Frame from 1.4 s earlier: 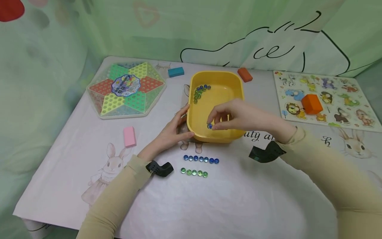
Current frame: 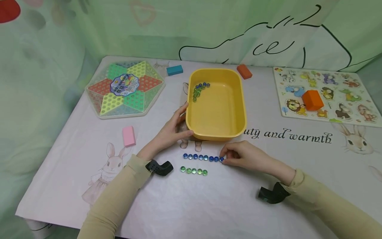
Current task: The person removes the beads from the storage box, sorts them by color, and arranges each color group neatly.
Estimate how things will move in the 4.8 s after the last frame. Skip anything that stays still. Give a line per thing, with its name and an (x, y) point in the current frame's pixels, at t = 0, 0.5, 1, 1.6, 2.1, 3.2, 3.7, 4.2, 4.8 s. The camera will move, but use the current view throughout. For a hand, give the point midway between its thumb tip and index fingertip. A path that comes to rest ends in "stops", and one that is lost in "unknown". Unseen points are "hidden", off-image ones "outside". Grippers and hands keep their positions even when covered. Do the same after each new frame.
green glass bead: hidden hidden hidden hidden hidden hidden (209, 111) (217, 144) (213, 173)
right hand: (231, 161) (233, 160) (228, 133) (206, 100) (204, 101) (210, 108) (219, 112) (227, 145) (222, 174)

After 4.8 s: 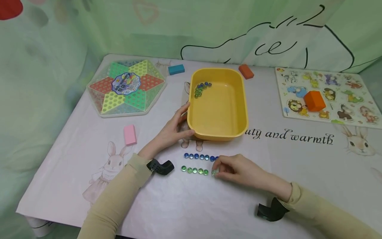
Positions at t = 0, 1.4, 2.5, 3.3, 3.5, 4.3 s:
green glass bead: hidden hidden hidden hidden (207, 104) (221, 129)
right hand: (223, 174) (224, 119) (206, 97) (212, 103) (216, 102) (231, 129)

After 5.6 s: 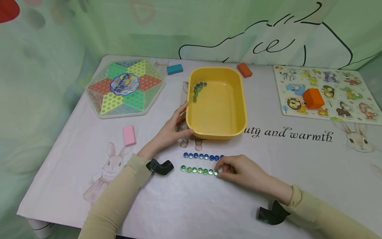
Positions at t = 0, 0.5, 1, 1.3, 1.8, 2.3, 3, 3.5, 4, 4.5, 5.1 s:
green glass bead: hidden hidden hidden hidden hidden hidden hidden (213, 113) (225, 136) (227, 169) (221, 172)
right hand: (225, 174) (227, 167) (224, 136) (216, 109) (206, 97) (203, 101) (213, 106) (223, 114) (235, 139) (235, 170) (229, 173)

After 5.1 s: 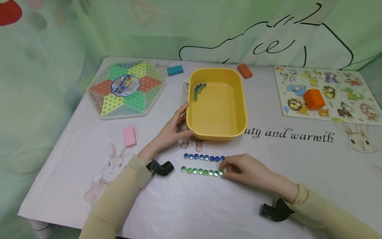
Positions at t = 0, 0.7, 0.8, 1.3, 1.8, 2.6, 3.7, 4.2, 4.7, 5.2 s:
green glass bead: hidden hidden hidden hidden hidden hidden (206, 109) (221, 125) (230, 156) (232, 172)
right hand: (229, 174) (231, 175) (231, 173) (229, 142) (213, 104) (204, 101) (216, 109) (231, 126) (239, 157) (241, 174)

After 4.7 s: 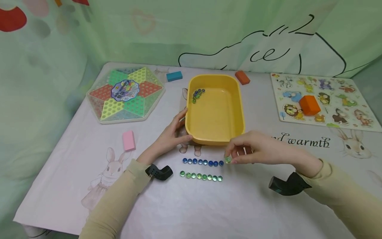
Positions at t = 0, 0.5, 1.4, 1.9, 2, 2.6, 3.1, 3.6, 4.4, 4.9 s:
green glass bead: (228, 159) (230, 175) (226, 177) stops
green glass bead: hidden hidden hidden hidden hidden hidden hidden hidden (203, 111) (228, 135)
right hand: (237, 161) (239, 177) (235, 178) (238, 149) (235, 139) (210, 102) (204, 102) (204, 106) (214, 112) (239, 137)

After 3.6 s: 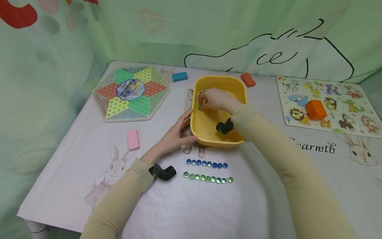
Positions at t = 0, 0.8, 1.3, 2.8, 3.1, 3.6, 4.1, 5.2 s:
green glass bead: hidden (209, 112) (234, 138) (234, 181) stops
right hand: (209, 107) (220, 114) (245, 140) (244, 181) (246, 178) (238, 129) (217, 105) (209, 100)

